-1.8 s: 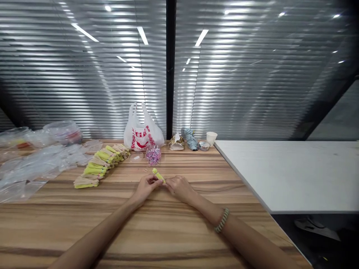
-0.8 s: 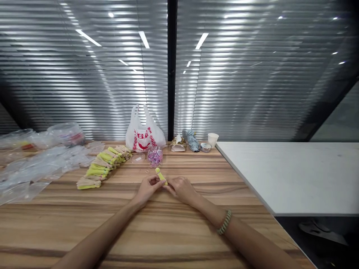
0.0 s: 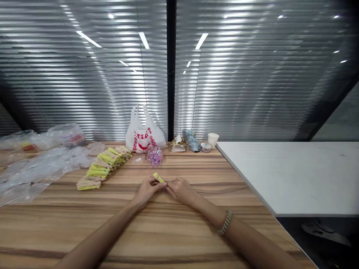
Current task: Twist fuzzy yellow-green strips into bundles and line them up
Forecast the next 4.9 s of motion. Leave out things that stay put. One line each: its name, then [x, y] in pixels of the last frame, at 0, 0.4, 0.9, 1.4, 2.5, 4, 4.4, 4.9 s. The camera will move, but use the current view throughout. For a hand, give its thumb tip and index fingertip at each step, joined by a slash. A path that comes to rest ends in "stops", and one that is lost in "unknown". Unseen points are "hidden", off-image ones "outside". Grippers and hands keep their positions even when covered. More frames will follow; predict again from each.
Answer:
left hand: [166, 183]/[165, 184] [163, 179]/[164, 181] [161, 178]/[162, 183] [161, 178]/[163, 182] [164, 180]/[163, 180] stops

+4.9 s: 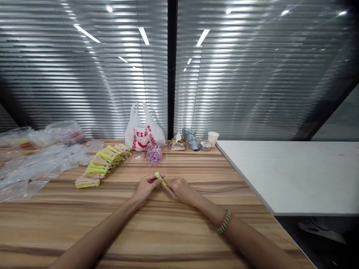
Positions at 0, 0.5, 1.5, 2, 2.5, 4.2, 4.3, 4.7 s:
yellow-green fuzzy strip bundle: [160, 179] [161, 181] [160, 178] [154, 175] [155, 175] [160, 174] [160, 174] [157, 171]
beige fuzzy strip: hidden hidden [280, 161] [280, 161] [280, 161] hidden [272, 151] [232, 148]
beige fuzzy strip: hidden hidden [295, 163] [295, 163] [295, 163] hidden [273, 151] [233, 147]
left hand: [163, 180]/[164, 179] [163, 180]/[164, 182] [162, 177]/[162, 178] [156, 172]/[157, 173] [159, 173]/[159, 175] [164, 171]/[163, 175] [164, 171]/[163, 176] [159, 169]/[159, 170]
right hand: [165, 188]/[166, 188] [163, 192]/[166, 189] [165, 188]/[168, 188] [216, 162]/[215, 165] unknown

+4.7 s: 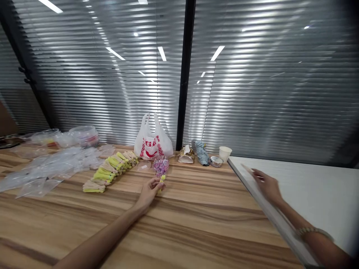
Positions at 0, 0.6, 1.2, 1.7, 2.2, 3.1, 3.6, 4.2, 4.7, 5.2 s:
beige fuzzy strip: [247, 169] [169, 190] [171, 194] [176, 195] [161, 185] [172, 190] [170, 189] [178, 185] [179, 183] [176, 179]
beige fuzzy strip: [248, 169] [169, 190] [171, 193] [176, 194] [174, 193] [174, 190] [172, 189] [179, 184] [180, 183] [177, 178]
left hand: [164, 182]/[165, 182] [113, 168]/[120, 163] [111, 170]/[118, 161] [178, 194]/[180, 187] [168, 181]/[167, 183] [179, 194]/[178, 189] [175, 192]/[176, 193] [152, 180]/[153, 181] [153, 181]/[153, 182] [167, 186]/[173, 185]
right hand: [254, 175]/[252, 170] [182, 190]/[174, 189] [185, 193]/[174, 187] [187, 189]/[184, 188] [176, 185]/[179, 186] [175, 186]/[170, 189] [173, 190]/[168, 191] [180, 184]/[178, 186] [179, 185]/[179, 183] [169, 185]/[172, 178]

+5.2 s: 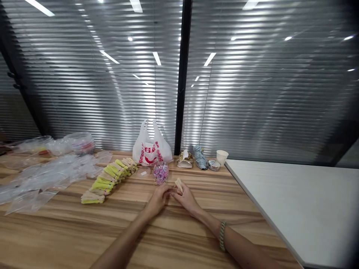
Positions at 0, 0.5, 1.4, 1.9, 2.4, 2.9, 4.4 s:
beige fuzzy strip: [179, 186] [176, 189] [178, 189] [181, 186] [177, 188] [174, 192] [172, 187]
beige fuzzy strip: [181, 185] [178, 188] [180, 189] [183, 186] [179, 187] [176, 191] [174, 187]
left hand: [169, 193]/[174, 192] [174, 192]/[173, 191] [175, 195]/[175, 196] [176, 197]/[180, 200] [176, 196]/[179, 190] [172, 191]/[173, 187] [168, 187]/[169, 185]
right hand: [171, 192]/[173, 185] [172, 191]/[169, 188] [175, 190]/[173, 189] [178, 187]/[176, 187] [175, 191]/[172, 189] [174, 195]/[169, 189] [179, 192]/[173, 186]

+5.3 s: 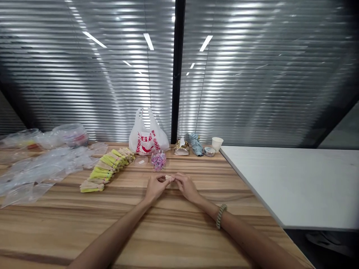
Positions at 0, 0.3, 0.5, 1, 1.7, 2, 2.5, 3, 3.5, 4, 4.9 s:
beige fuzzy strip: [171, 178] [173, 175] [175, 174] [175, 172] [170, 180] [170, 183] [170, 184] [170, 183] [171, 179] [172, 180] [170, 176]
right hand: [176, 181]/[169, 181] [176, 177]/[171, 177] [177, 174]/[173, 176] [177, 174]/[174, 173] [176, 180]/[170, 181] [177, 183]/[171, 182] [175, 184]/[171, 182] [176, 184]/[171, 183] [177, 182]/[174, 182] [177, 182]/[172, 182] [174, 181]/[171, 174]

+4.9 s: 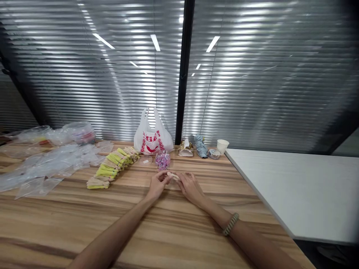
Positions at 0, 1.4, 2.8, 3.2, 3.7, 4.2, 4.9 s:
left hand: [173, 176]/[172, 173] [105, 178]/[108, 179] [159, 170]/[158, 168] [158, 171]/[160, 169] [171, 174]/[172, 174] [174, 177]/[175, 179] [175, 179]/[177, 179]
right hand: [177, 181]/[174, 174] [177, 183]/[173, 180] [177, 182]/[174, 181] [177, 183]/[174, 182] [176, 182]/[173, 175] [177, 182]/[174, 180] [178, 180]/[176, 179]

